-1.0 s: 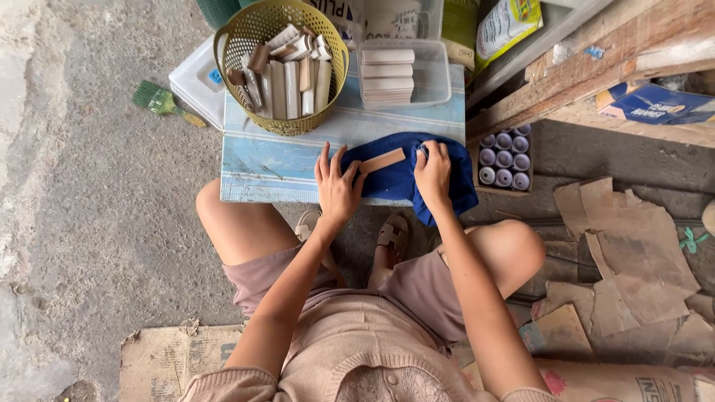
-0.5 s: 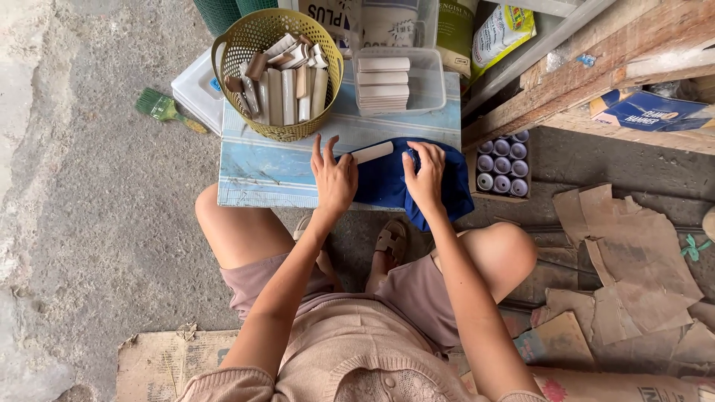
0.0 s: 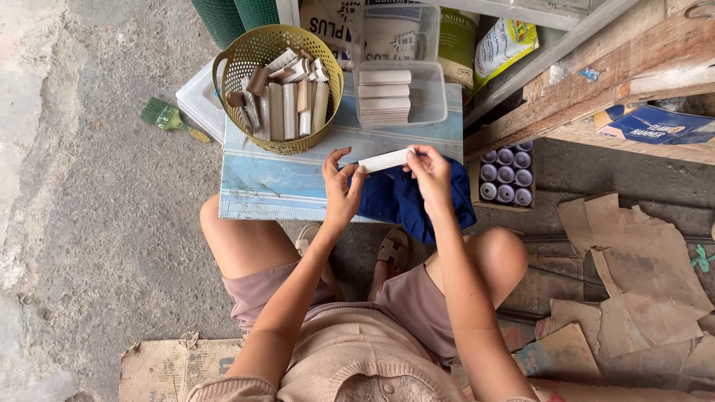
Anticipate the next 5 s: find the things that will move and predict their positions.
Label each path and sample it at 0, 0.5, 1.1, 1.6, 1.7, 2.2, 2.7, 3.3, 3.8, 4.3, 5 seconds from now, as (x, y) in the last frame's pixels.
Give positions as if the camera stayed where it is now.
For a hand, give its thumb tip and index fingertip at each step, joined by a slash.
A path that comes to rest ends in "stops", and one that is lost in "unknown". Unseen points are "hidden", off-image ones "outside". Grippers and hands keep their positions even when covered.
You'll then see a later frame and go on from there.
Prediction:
white rectangular tile strip with tan back: (385, 161) (404, 77) (386, 78) (387, 72) stops
white rectangular tile strip: hidden hidden hidden hidden hidden hidden hidden (277, 75) (360, 149) (382, 172) (374, 177)
left hand: (363, 168)/(366, 177) (396, 199)/(393, 185) (397, 207)/(393, 189) (360, 148)/(355, 157) (313, 112)/(306, 96) (272, 86)/(276, 93) (274, 88)/(280, 96) (285, 96)/(276, 85) (335, 122)/(341, 119) (367, 170)/(365, 173) (363, 189)/(359, 183)
right hand: (409, 154)/(409, 145) (427, 73)/(431, 75) (407, 70)/(416, 73) (412, 58)/(411, 84) (411, 72)/(411, 96) (427, 107)/(421, 104) (435, 107)/(430, 103) (412, 147)/(413, 141) (434, 175)/(435, 158) (437, 182)/(442, 169) (391, 170)/(385, 161)

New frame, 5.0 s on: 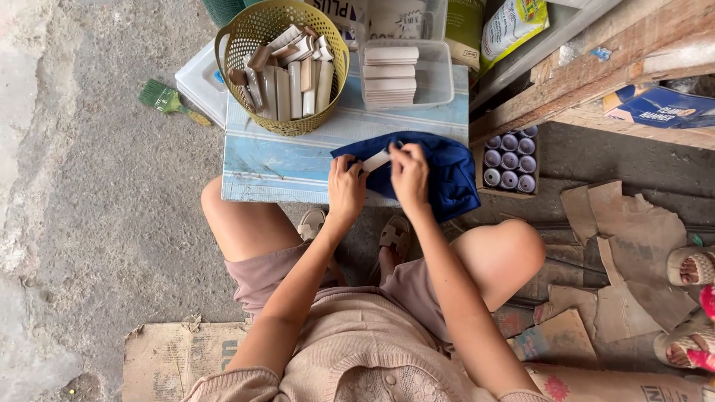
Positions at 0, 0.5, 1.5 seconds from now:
right hand: (395, 154)/(389, 144) (404, 155)/(396, 141) (369, 184)/(356, 165)

